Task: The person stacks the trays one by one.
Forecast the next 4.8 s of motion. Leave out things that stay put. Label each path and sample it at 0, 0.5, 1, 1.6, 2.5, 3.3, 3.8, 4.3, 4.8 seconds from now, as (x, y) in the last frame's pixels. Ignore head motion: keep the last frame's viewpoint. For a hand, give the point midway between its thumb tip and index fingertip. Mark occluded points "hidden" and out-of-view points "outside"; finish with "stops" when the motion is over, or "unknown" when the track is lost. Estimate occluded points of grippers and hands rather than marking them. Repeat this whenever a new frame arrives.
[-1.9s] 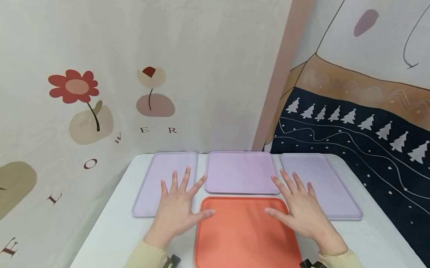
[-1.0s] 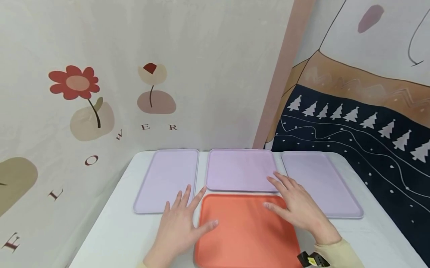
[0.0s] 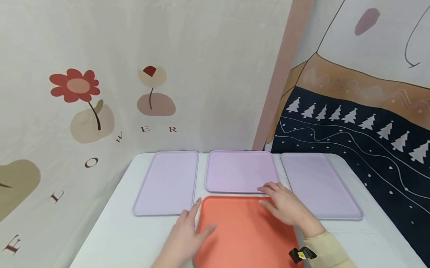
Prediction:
orange tray: (246, 234) (246, 234) (246, 234) (246, 233) (246, 233) (246, 231) (246, 229) (245, 225) (242, 221)
left hand: (202, 213) (198, 221) (194, 228) (192, 231) (192, 231) (192, 228) (190, 224) (190, 219) (187, 207)
right hand: (253, 196) (251, 199) (252, 203) (253, 201) (254, 200) (258, 201) (264, 201) (270, 201) (268, 201)

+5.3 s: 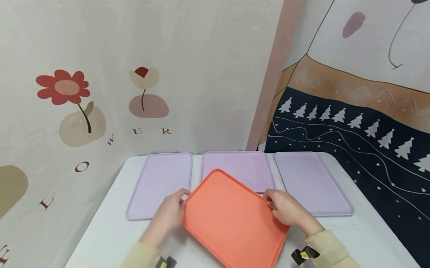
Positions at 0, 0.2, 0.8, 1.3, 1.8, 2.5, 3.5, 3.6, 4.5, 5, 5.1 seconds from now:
orange tray: (235, 219) (235, 219) (235, 217) (235, 217) (239, 214) (242, 213) (241, 212) (241, 212) (240, 215) (240, 219) (240, 221)
left hand: (181, 200) (182, 198) (183, 190) (186, 186) (186, 182) (195, 198) (199, 198) (199, 197) (200, 198) stops
right hand: (263, 204) (264, 205) (263, 208) (264, 212) (268, 209) (273, 212) (272, 215) (272, 216) (269, 228) (269, 238) (269, 240)

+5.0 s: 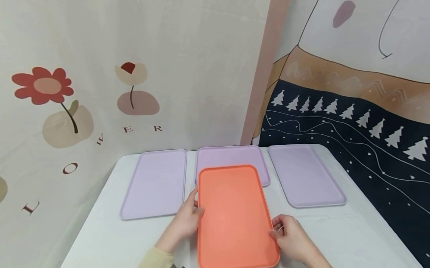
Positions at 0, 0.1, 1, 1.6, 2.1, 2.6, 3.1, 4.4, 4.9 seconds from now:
orange tray: (235, 215) (235, 217) (238, 228) (239, 233) (240, 237) (240, 238) (241, 238) (240, 238) (249, 236)
left hand: (195, 198) (196, 198) (199, 208) (200, 214) (201, 217) (201, 218) (201, 220) stops
right hand: (265, 232) (265, 234) (269, 247) (272, 255) (273, 259) stops

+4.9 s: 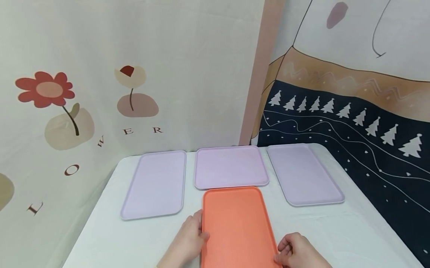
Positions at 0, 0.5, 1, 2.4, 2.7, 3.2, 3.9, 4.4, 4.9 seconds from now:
left hand: (199, 221) (199, 214) (207, 202) (235, 175) (243, 172) (252, 170) (263, 169) (269, 173) (271, 172)
right hand: (271, 257) (276, 241) (288, 219) (315, 187) (320, 182) (323, 178) (326, 175) stops

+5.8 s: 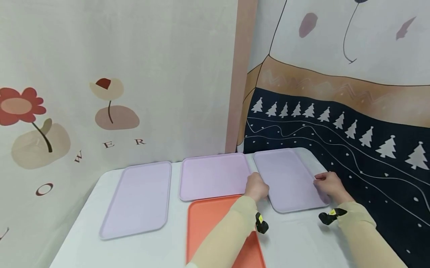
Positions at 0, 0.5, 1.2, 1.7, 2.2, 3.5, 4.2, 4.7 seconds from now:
lilac tray: (290, 179) (290, 180) (292, 180) (293, 178) (291, 175) (268, 180) (252, 190) (240, 197)
left hand: (258, 189) (261, 189) (263, 190) (263, 188) (259, 186) (231, 173) (215, 180) (203, 186)
right hand: (312, 181) (313, 181) (315, 180) (319, 179) (319, 177) (295, 180) (279, 191) (267, 198)

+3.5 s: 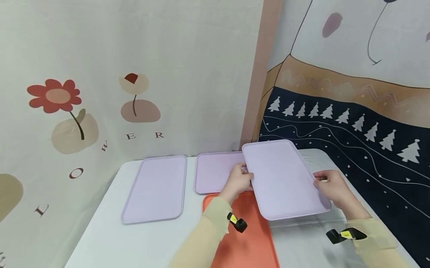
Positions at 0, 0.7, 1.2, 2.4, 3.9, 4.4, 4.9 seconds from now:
lilac tray: (283, 178) (268, 186) (255, 192) (238, 219) (237, 234) stops
left hand: (246, 170) (231, 175) (219, 180) (200, 205) (200, 221) (197, 223) (198, 225)
right hand: (310, 180) (294, 189) (282, 195) (264, 225) (267, 245) (267, 247) (270, 248)

